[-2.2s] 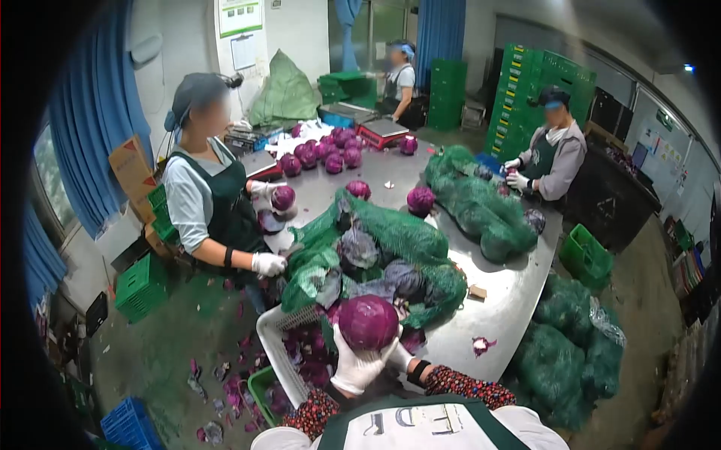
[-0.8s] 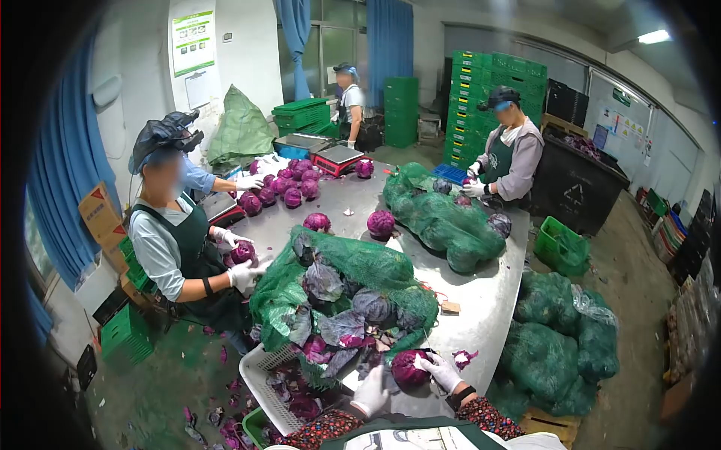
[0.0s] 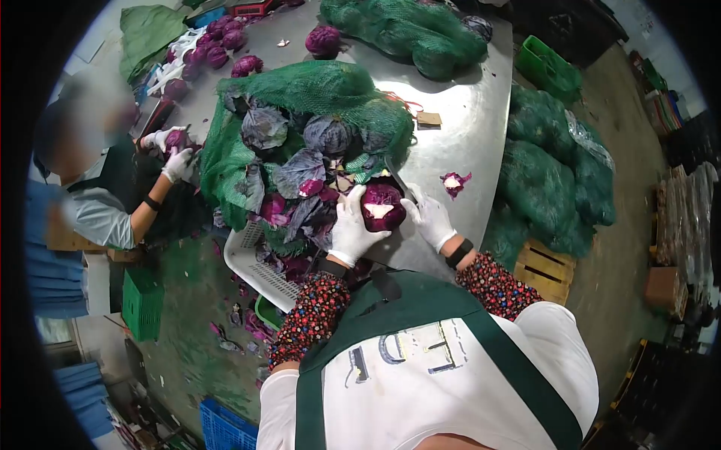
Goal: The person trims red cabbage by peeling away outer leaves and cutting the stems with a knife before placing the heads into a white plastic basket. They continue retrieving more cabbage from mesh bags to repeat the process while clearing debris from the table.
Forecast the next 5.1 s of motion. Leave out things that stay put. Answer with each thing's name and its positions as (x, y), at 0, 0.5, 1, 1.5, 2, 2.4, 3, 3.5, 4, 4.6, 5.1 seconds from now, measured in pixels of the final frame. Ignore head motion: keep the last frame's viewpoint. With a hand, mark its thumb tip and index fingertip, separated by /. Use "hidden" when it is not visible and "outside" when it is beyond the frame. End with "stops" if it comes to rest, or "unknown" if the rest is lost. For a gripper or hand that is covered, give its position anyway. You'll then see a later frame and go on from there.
red cabbage: (382, 208) (395, 198) (379, 220) (385, 208) (389, 204) (347, 216) (321, 235) (303, 233) (246, 208) (271, 194) (215, 106)
curved knife: (400, 183) (402, 185) (420, 178) (418, 187) (415, 198) (411, 189) (401, 170) (351, 185) (396, 178) (376, 174) (376, 183)
purple cabbage leaves: hidden hidden (415, 191) (417, 180) (417, 180) (396, 200) (385, 204) (383, 219) stops
left hand: (387, 231)/(363, 187) (407, 214)/(386, 174) (385, 243)/(366, 202) (402, 224)/(369, 190) (401, 227)/(365, 189) (365, 229)/(320, 208) (290, 234)/(314, 221) (295, 232)/(331, 216) (243, 192)/(270, 169) (255, 170)/(283, 148) (187, 105)/(209, 103)
right hand: (402, 201)/(407, 187) (410, 200)/(417, 186) (426, 187)/(428, 185) (404, 217)/(418, 195) (420, 193)/(413, 212) (418, 193)/(410, 209) (400, 191)/(414, 155) (352, 218)/(343, 201) (390, 189)/(379, 188) (370, 186)/(363, 187) (371, 196)/(364, 197)

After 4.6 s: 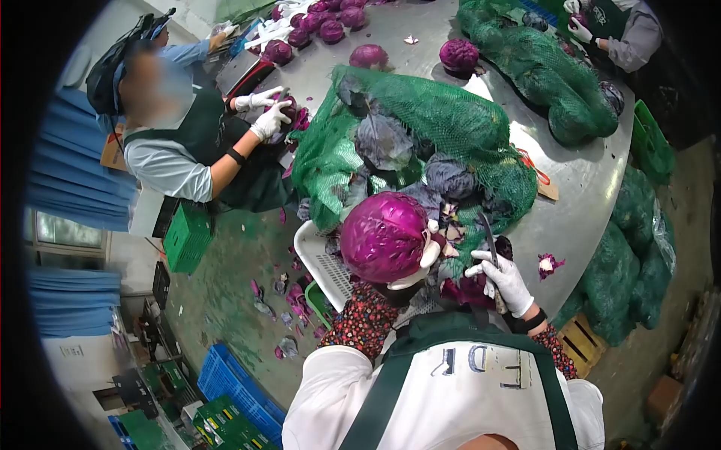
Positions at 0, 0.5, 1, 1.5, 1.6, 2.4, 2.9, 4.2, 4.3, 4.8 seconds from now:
red cabbage: (385, 236) (329, 94) (312, 90) (464, 93) (464, 93) hidden hidden hidden hidden hidden
red cabbage: (453, 178) (453, 178) (453, 178) (453, 178) (453, 178) (453, 178) (453, 178) (455, 184) (458, 182) (450, 226)
curved knife: (493, 250) (486, 253) (484, 254) (498, 261) (514, 266) (416, 258) (547, 252) (487, 158) (488, 162) (494, 221)
purple cabbage leaves: (473, 286) (473, 286) (473, 286) (485, 273) (486, 278) (402, 310) hidden hidden hidden hidden
left hand: (381, 214)/(419, 204) (299, 87)/(323, 89) (322, 74)/(313, 77) unknown
right hand: (485, 262)/(475, 255) (479, 266)/(471, 260) (478, 266)/(470, 262) (494, 281)/(486, 273) (508, 283)/(500, 275) (417, 280)/(415, 265) (541, 266)/(543, 256) (480, 169)/(485, 162) (484, 173)/(488, 163) (480, 235)/(482, 209)

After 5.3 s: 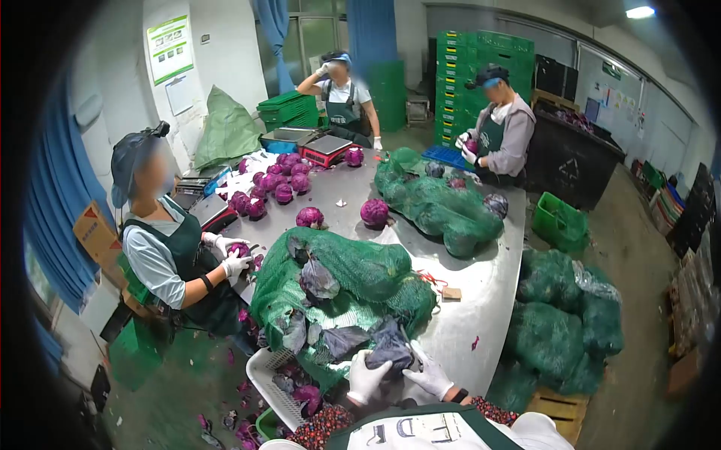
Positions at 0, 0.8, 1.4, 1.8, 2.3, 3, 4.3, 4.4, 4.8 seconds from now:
red cabbage: (389, 355) (412, 352) (396, 367) (400, 360) (402, 357) (391, 366) (398, 369) (396, 373) (399, 366)
curved knife: (410, 348) (439, 338) (472, 316) (408, 364) (415, 357) (416, 355) (421, 344) (417, 346) (401, 352)
left hand: (389, 363)/(374, 354) (422, 368)/(411, 339) (400, 381)/(384, 349) (405, 374)/(385, 344) (407, 370)/(389, 342) (382, 372)/(367, 354) (387, 380)/(378, 355) (388, 379)/(382, 354) (414, 379)/(386, 351)
right hand: (406, 369)/(410, 349) (429, 349)/(426, 341) (465, 339)/(471, 321) (420, 380)/(422, 371) (426, 366)/(424, 364) (413, 366)/(413, 368) (416, 357)/(421, 341) (407, 366)/(412, 344) (411, 366)/(407, 353)

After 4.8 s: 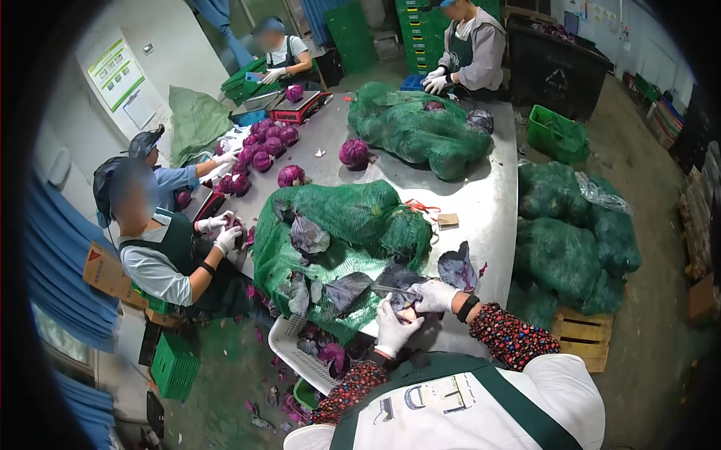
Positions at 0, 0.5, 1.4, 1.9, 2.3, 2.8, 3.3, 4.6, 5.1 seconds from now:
red cabbage: (403, 308) (407, 306) (389, 322) (390, 307) (395, 300) (397, 303) (389, 319) (375, 308) (368, 305)
curved knife: (403, 292) (411, 277) (404, 292) (401, 302) (396, 289) (410, 272) (389, 299) (422, 286) (435, 280)
pile of cabbage leaves: hidden hidden (419, 289) (432, 280) stops
left hand: (422, 320)/(387, 295) (412, 321)/(388, 284) (373, 315)/(382, 308) (387, 314)/(379, 313) (408, 312)/(382, 284) (405, 319)/(381, 288) (395, 340)/(377, 303) (384, 315)/(358, 292) (337, 304)/(380, 292)
right hand: (415, 306)/(410, 293) (418, 285)/(420, 281) (442, 277)/(446, 276) (400, 311)/(409, 287) (404, 298)/(403, 285) (418, 282)/(418, 279) (392, 315)/(396, 290) (427, 307)/(430, 305) (434, 300)/(436, 297)

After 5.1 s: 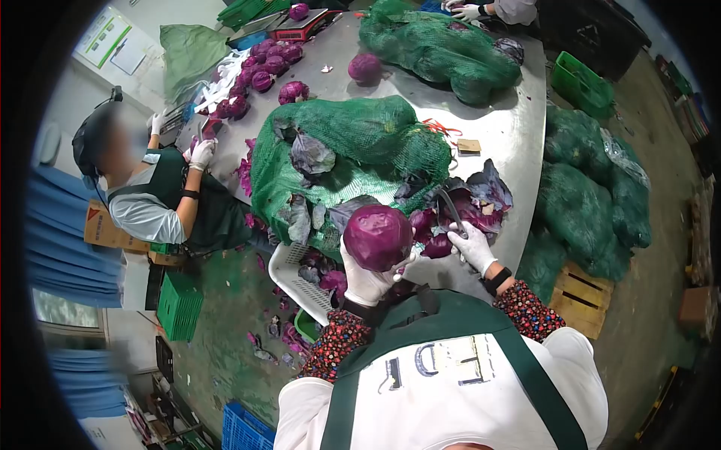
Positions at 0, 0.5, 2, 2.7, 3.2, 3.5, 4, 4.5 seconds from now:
red cabbage: (377, 236) (379, 231) (365, 238) (349, 201) (314, 74) (331, 90) (331, 52) (331, 52)
curved knife: (453, 211) hidden (475, 194) (452, 201) (443, 193) (462, 182) (484, 151) (476, 197)
gray-purple outer leaf: (489, 187) (489, 187) (489, 187) (489, 187) (489, 187) (489, 187) (479, 202) (469, 218)
pile of cabbage leaves: (447, 219) (447, 219) (447, 219) (447, 219) (447, 219) (447, 219) (447, 219) (450, 234)
left hand: (342, 234)/(391, 221) (342, 230)/(392, 216) (353, 239)/(396, 223) (316, 201)/(362, 185) (298, 71)/(298, 69) (312, 92)/(328, 84) (334, 60)/(334, 60) (451, 255)/(464, 222)
right hand: (450, 234)/(452, 231) (413, 244)/(424, 226) (455, 230)/(457, 226) (452, 223)/(455, 230) (443, 211)/(446, 216) (460, 197)/(463, 204) (481, 173)/(479, 170) (471, 220)/(474, 206)

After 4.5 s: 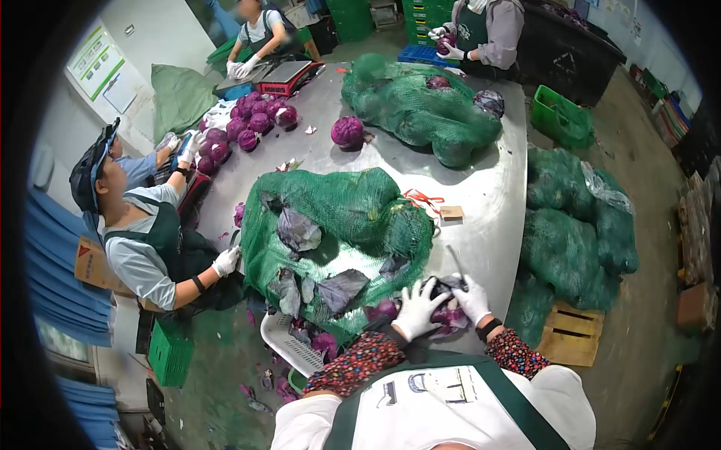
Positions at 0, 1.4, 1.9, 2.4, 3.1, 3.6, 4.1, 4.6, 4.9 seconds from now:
red cabbage: hidden hidden (402, 287) (398, 302) (408, 313) (402, 316) (382, 330) (383, 326) (379, 321)
curved knife: (458, 267) (451, 161) (451, 193) (415, 281) (413, 295) (407, 307) (400, 318) (405, 316) (398, 307)
green mesh bag: (336, 234) (346, 229) (350, 239) (341, 240) stops
gray-purple outer leaves: hidden hidden hidden hidden hidden (411, 271) (420, 291) stops
left hand: (437, 324)/(448, 294) (414, 218)/(406, 205) (400, 329)/(396, 313) (386, 318)/(373, 296) (417, 335)/(394, 296) (411, 325)/(388, 301) (388, 341)/(357, 317) (391, 333)/(364, 310) (380, 321)/(363, 303)
right hand: (454, 290)/(457, 275) (440, 182)/(444, 183) (446, 210)/(452, 208) (407, 297)/(416, 291) (423, 317)/(416, 301) (434, 258)/(433, 250) (412, 332)/(409, 314) (415, 332)/(417, 326) (410, 317)/(409, 312)

